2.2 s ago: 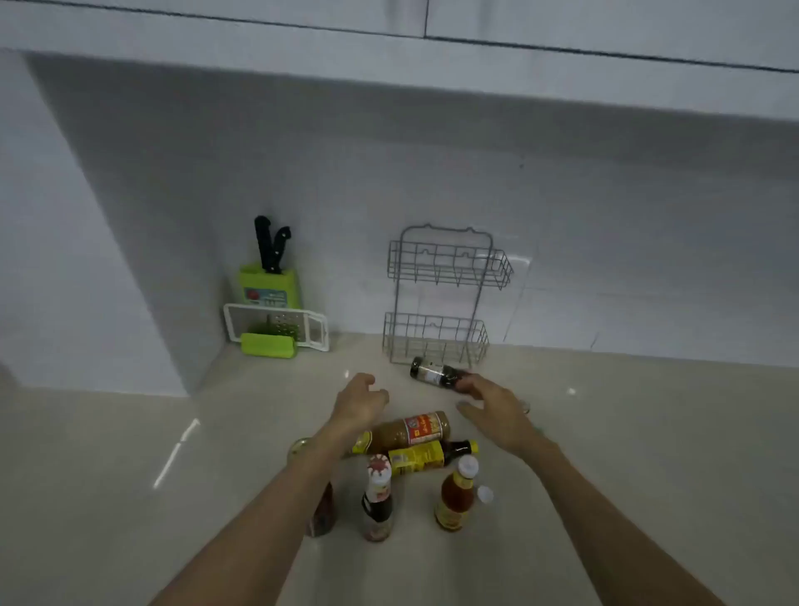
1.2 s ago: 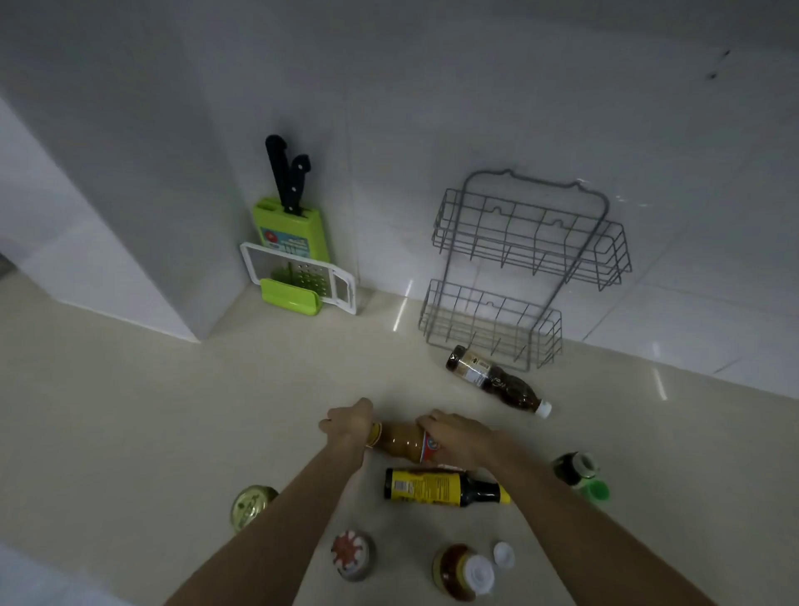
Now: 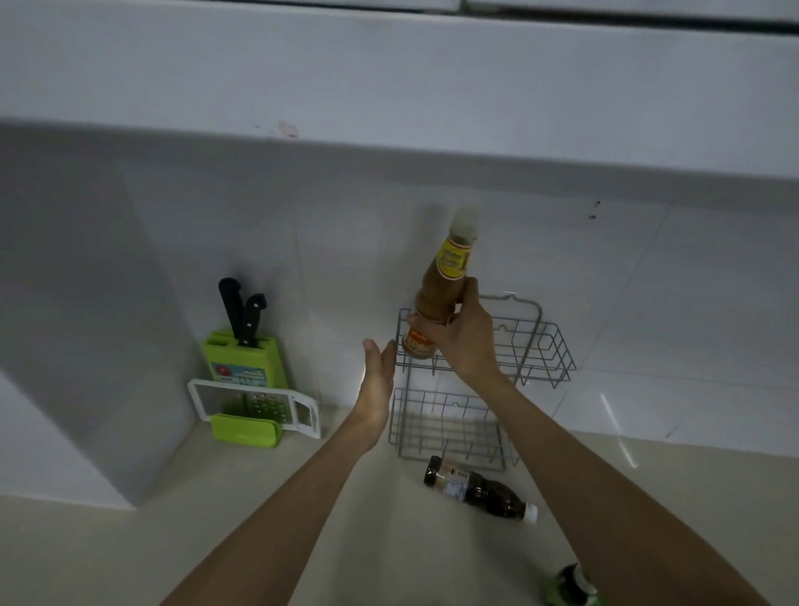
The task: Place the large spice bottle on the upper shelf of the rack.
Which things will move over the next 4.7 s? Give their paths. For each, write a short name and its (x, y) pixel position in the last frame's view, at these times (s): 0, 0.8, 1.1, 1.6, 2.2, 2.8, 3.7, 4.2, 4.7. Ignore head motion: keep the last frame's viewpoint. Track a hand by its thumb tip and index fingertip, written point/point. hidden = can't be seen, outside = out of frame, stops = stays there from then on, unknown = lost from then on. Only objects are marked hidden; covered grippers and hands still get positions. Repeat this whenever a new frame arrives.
tall brown sauce bottle: (439, 287) (419, 301) stops
dark sauce bottle with white cap: (479, 490) (479, 490) (469, 484) (468, 485) (490, 456) (473, 317) (459, 316) stops
left hand: (369, 340)/(392, 342) (381, 377)/(387, 371) (417, 484)/(414, 452) (420, 507)/(419, 477) (403, 449)/(400, 415) (403, 317)/(404, 305) (406, 322)/(394, 310) (410, 562)/(423, 547) (389, 562)/(402, 544)
right hand: (408, 317)/(444, 293) (456, 353)/(477, 326) (484, 493)/(493, 467) (487, 518)/(496, 485) (490, 433)/(513, 422) (463, 277)/(490, 268) (451, 333)/(471, 299) outside (468, 583)/(470, 571)

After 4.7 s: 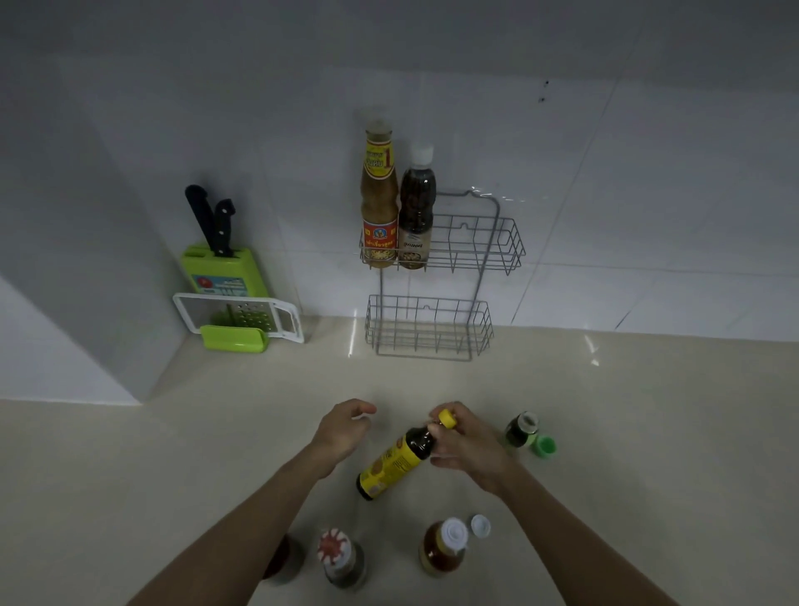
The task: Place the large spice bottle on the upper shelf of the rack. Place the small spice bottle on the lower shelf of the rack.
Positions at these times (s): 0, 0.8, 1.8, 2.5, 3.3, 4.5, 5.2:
yellow-capped Maggi bottle: (402, 457) (463, 182) (446, 211) stops
red sauce bottle with gold cap: (283, 558) (283, 558) (283, 558) (283, 558) (246, 547) (300, 441) (326, 426)
left hand: (365, 420)/(376, 409) (398, 237)/(374, 199) (398, 252)/(360, 191) (233, 421)/(253, 392) (289, 527)/(275, 515) (335, 435)/(333, 421) (354, 425)/(349, 415)
right hand: (429, 428)/(432, 422) (477, 154)/(474, 125) (427, 245)/(446, 213) (352, 362)/(339, 350) (234, 524)/(210, 496) (305, 356)/(325, 343) (341, 350)/(363, 366)

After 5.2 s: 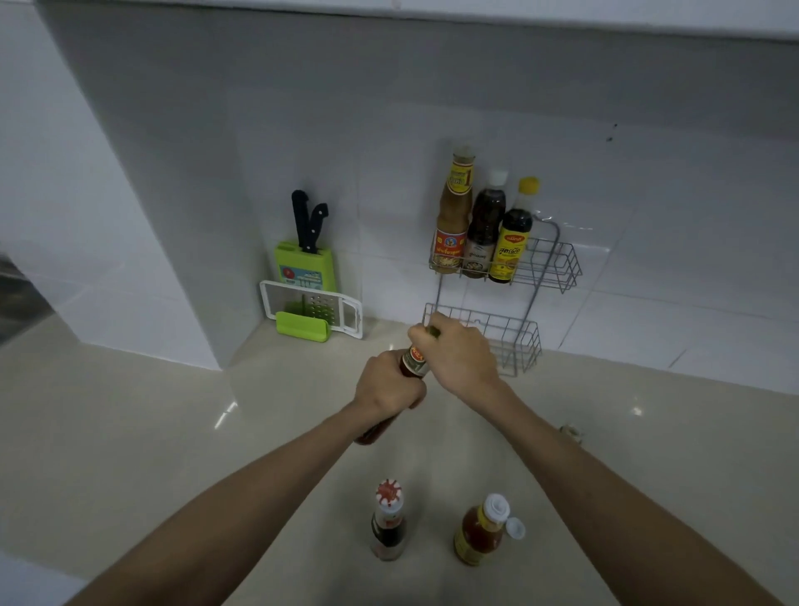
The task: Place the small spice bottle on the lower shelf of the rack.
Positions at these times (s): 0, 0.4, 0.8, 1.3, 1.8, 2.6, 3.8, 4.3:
red sauce bottle with gold cap: (397, 387) (425, 353) (449, 342) (452, 299) (441, 303) stops
dark sauce bottle with red-and-white cap: (388, 521) (388, 521) (388, 521) hidden hidden hidden (403, 438) (421, 399)
left hand: (415, 398)/(413, 387) (433, 398)/(433, 359) (447, 395)/(437, 357) (416, 348)/(407, 316) (416, 352)/(426, 331) (413, 360)/(408, 330) (425, 449)/(425, 442) (438, 416)/(445, 409)
right hand: (415, 328)/(431, 345) (435, 280)/(445, 297) (441, 335)/(453, 324) (438, 313)/(453, 296) (428, 305)/(443, 296) (438, 323)/(455, 307) (422, 370)/(405, 357) (436, 329)/(432, 315)

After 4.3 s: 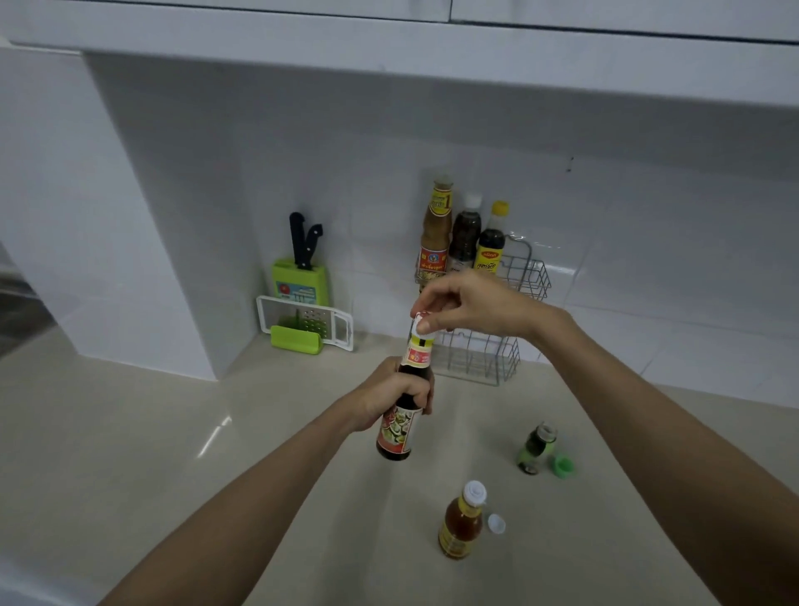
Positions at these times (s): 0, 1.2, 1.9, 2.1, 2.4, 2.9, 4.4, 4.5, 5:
dark sauce bottle with red-and-white cap: (406, 392) (412, 382) (402, 399) (409, 393) (416, 378) (403, 397) (463, 320) (460, 324) (447, 334)
left hand: (420, 405)/(427, 400) (435, 389)/(430, 384) (421, 412)/(419, 407) (427, 401)/(428, 398) (434, 388)/(425, 382) (426, 405)/(422, 403) (428, 347)/(408, 315) (426, 347)/(403, 314) (421, 352)/(415, 321)
right hand: (417, 325)/(414, 314) (436, 311)/(451, 316) (425, 325)/(449, 343) (434, 311)/(455, 327) (442, 335)/(450, 326) (429, 310)/(451, 334) (449, 329)/(460, 311) (446, 331)/(455, 318) (437, 338)/(447, 328)

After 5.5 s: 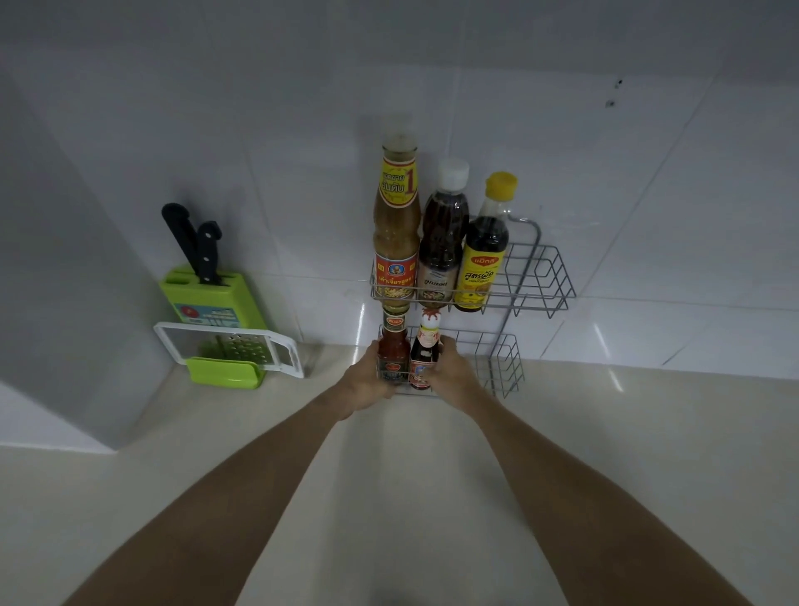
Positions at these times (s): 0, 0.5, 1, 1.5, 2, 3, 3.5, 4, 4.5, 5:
orange chili sauce bottle with yellow label: outside outside outside outside outside outside outside outside (470, 585) (481, 483)
white bottle cap: outside outside (501, 594) (485, 555) (501, 519) (521, 539) hidden hidden hidden (518, 422)
left hand: (392, 392)/(384, 340) (404, 491)/(419, 442) outside outside outside outside outside outside outside/(495, 568) (490, 578)/(480, 500)
right hand: (422, 368)/(436, 341) (504, 469)/(485, 435) outside (506, 564)/(495, 555) (525, 542)/(504, 514) (497, 517)/(527, 536) (525, 534)/(563, 531) (500, 479)/(522, 516) (462, 462)/(479, 497) (475, 479)/(484, 452)

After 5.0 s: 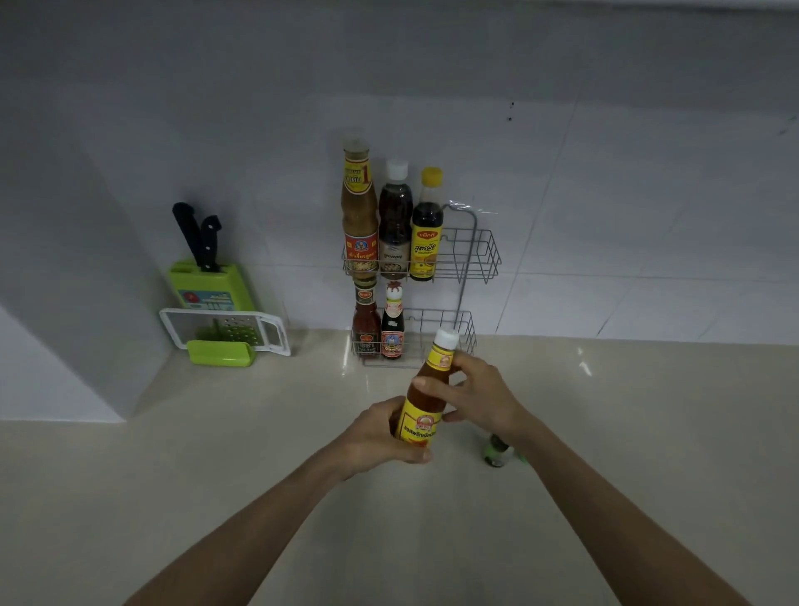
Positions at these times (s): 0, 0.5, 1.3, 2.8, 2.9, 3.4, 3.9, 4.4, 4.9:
orange chili sauce bottle with yellow label: (426, 394) (432, 308) (416, 322) stops
small dark bottle with green label: (497, 451) (497, 451) (497, 451) (475, 415) (473, 414) (465, 434) (466, 433) (462, 425) (454, 409)
white bottle cap: (446, 339) (441, 297) (420, 295) stops
green bottle cap: hidden hidden hidden (511, 396) (507, 395) (504, 400) (499, 396) (491, 385) (484, 376)
left hand: (432, 458)/(428, 414) (401, 349)/(394, 311) (395, 360)/(388, 314) (485, 436)/(485, 409) (485, 438)/(487, 411) (484, 450)/(490, 431) (478, 447)/(494, 428) (479, 449)/(476, 429) (462, 437)/(453, 406)
right hand: (417, 380)/(425, 367) (421, 316)/(431, 301) (406, 323)/(420, 317) (511, 411)/(501, 387) (506, 412)/(495, 387) (482, 410)/(490, 388) (488, 392)/(487, 376) (484, 379)/(487, 388) (464, 360)/(474, 373)

